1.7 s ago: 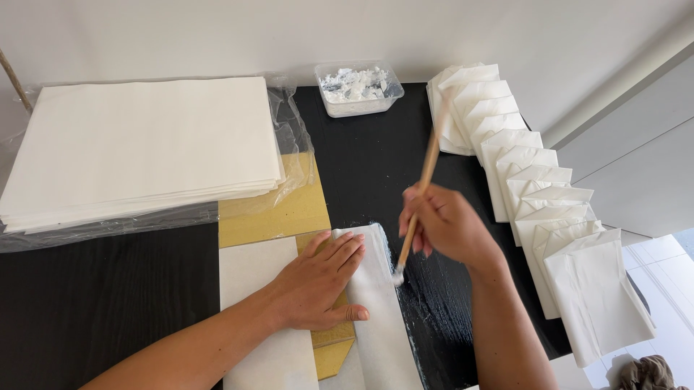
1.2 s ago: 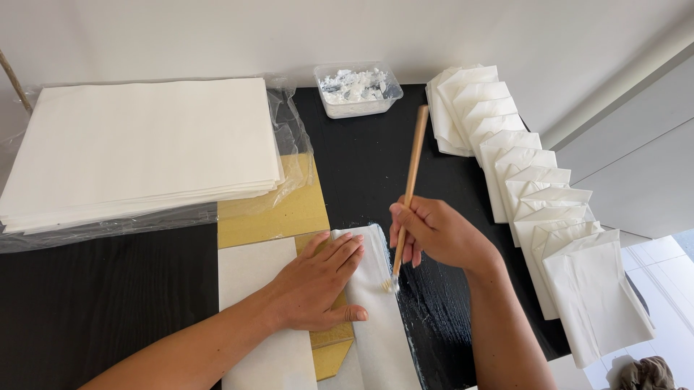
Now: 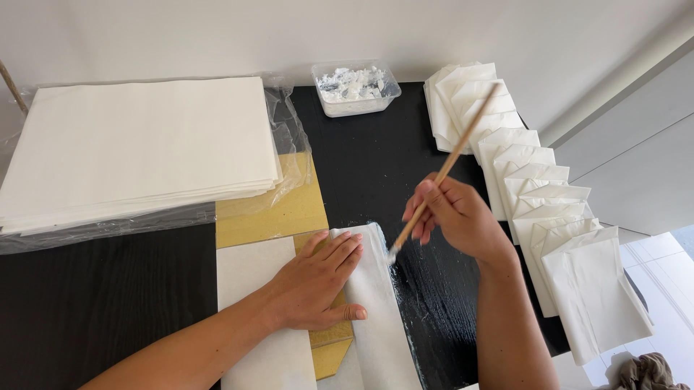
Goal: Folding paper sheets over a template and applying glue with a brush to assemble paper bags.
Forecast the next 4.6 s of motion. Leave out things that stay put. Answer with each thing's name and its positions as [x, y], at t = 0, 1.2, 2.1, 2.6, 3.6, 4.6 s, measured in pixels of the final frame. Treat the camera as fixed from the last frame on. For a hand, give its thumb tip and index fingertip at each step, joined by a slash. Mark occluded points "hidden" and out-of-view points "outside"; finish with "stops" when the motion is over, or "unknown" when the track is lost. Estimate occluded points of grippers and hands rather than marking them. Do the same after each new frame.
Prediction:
wooden-handled glue brush: [442, 175] [400, 222] [455, 171] [442, 203] [418, 224] [448, 178]
right hand: [423, 183]/[413, 211] [387, 251]/[394, 247] [407, 201]/[413, 200] [401, 242]/[414, 240] [397, 257]/[409, 252] [401, 206]/[415, 209]

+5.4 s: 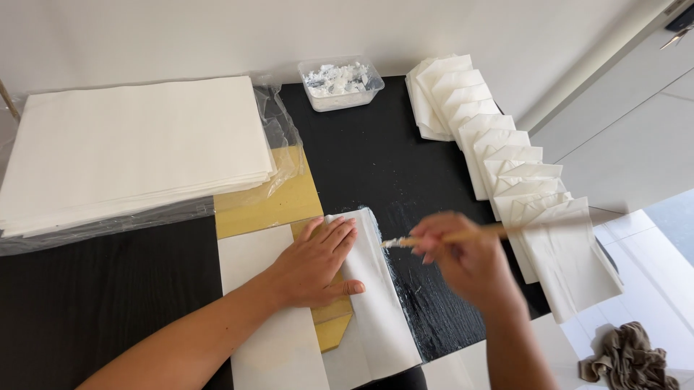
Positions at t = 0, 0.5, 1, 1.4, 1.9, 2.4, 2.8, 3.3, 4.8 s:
wooden-handled glue brush: [477, 233] [500, 312] [493, 303] [539, 368] [573, 266] [424, 52] [388, 70] [369, 76] [555, 316]
left hand: [367, 289]/[355, 239] [366, 287]/[357, 233] [367, 286]/[357, 234] [366, 286]/[358, 232] [369, 287]/[360, 230] [370, 284]/[361, 228] [352, 262]/[360, 233] [365, 280]/[360, 231] [368, 282]/[360, 232]
right hand: [418, 239]/[420, 241] [433, 312]/[429, 312] [426, 291]/[423, 285] [460, 360]/[458, 363] [546, 263]/[524, 268] [397, 57]/[397, 56] [370, 70]/[367, 68] [353, 77]/[351, 73] [500, 313]/[496, 315]

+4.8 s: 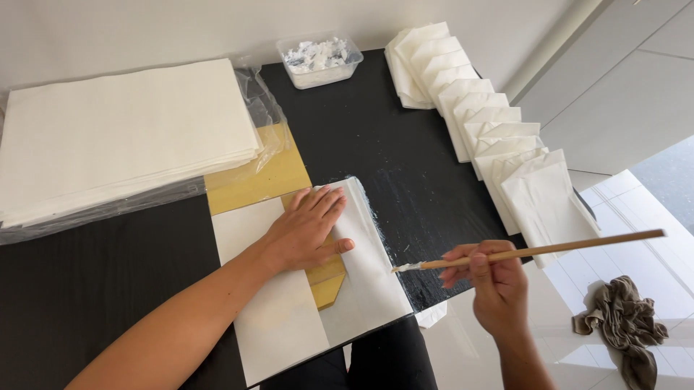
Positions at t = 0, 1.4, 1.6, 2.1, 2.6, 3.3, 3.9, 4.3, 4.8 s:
wooden-handled glue brush: [525, 252] [505, 279] [522, 268] [505, 282] [549, 294] [519, 303] [524, 252] [459, 198] [423, 145]
right hand: [476, 256]/[473, 259] [449, 288]/[444, 290] [455, 262]/[455, 263] [449, 284]/[441, 285] [480, 304]/[473, 299] [447, 294]/[449, 295] [465, 276]/[459, 283] [416, 216]/[418, 222] [383, 159]/[387, 165]

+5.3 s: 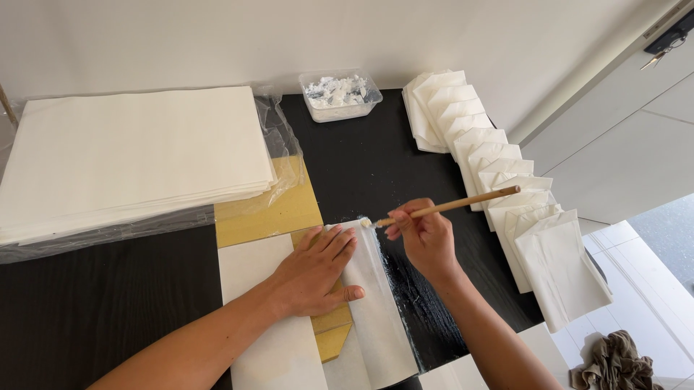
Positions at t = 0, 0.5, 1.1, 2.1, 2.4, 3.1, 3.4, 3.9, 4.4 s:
wooden-handled glue brush: [440, 208] [475, 286] [492, 336] [466, 260] [493, 311] [527, 326] [506, 347] [511, 358] outside
right hand: [396, 210]/[399, 216] [428, 293]/[424, 299] [454, 360]/[456, 370] [420, 263]/[415, 269] [442, 320]/[438, 337] [471, 345]/[463, 359] [445, 336]/[440, 340] [461, 372]/outside [460, 360]/[460, 351]

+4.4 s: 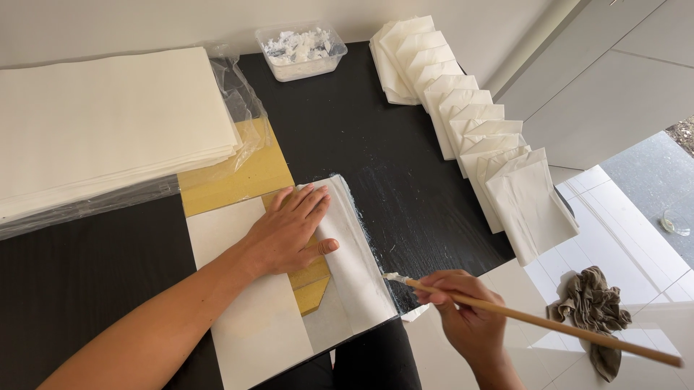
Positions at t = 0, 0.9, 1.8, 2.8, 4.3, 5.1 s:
wooden-handled glue brush: [527, 319] [475, 238] [398, 143] [442, 220] [465, 45] [345, 45]
left hand: [337, 244]/[329, 200] [339, 243]/[331, 197] [342, 244]/[328, 205] [340, 243]/[330, 199] [328, 200]/[312, 174] [312, 196]/[308, 169]
right hand: [433, 296]/[434, 289] [409, 259]/[413, 268] [348, 150]/[352, 161] [386, 240]/[392, 251] [434, 47]/[425, 53] [336, 42]/[336, 44]

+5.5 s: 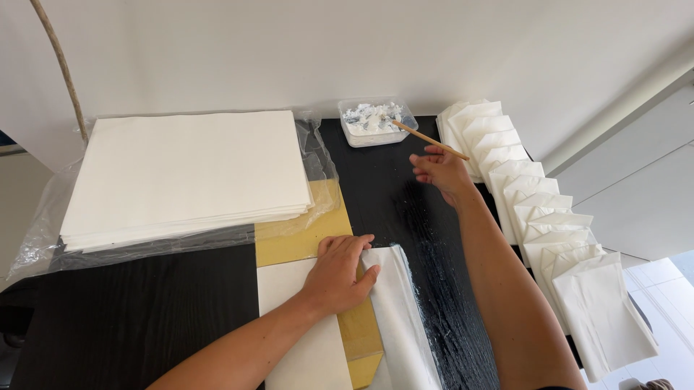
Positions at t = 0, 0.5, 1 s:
left hand: [377, 271]/[372, 242] [373, 267]/[369, 241] [364, 262]/[365, 235]
right hand: [411, 158]/[426, 151] [374, 266]/[374, 248] [374, 256]/[367, 240]

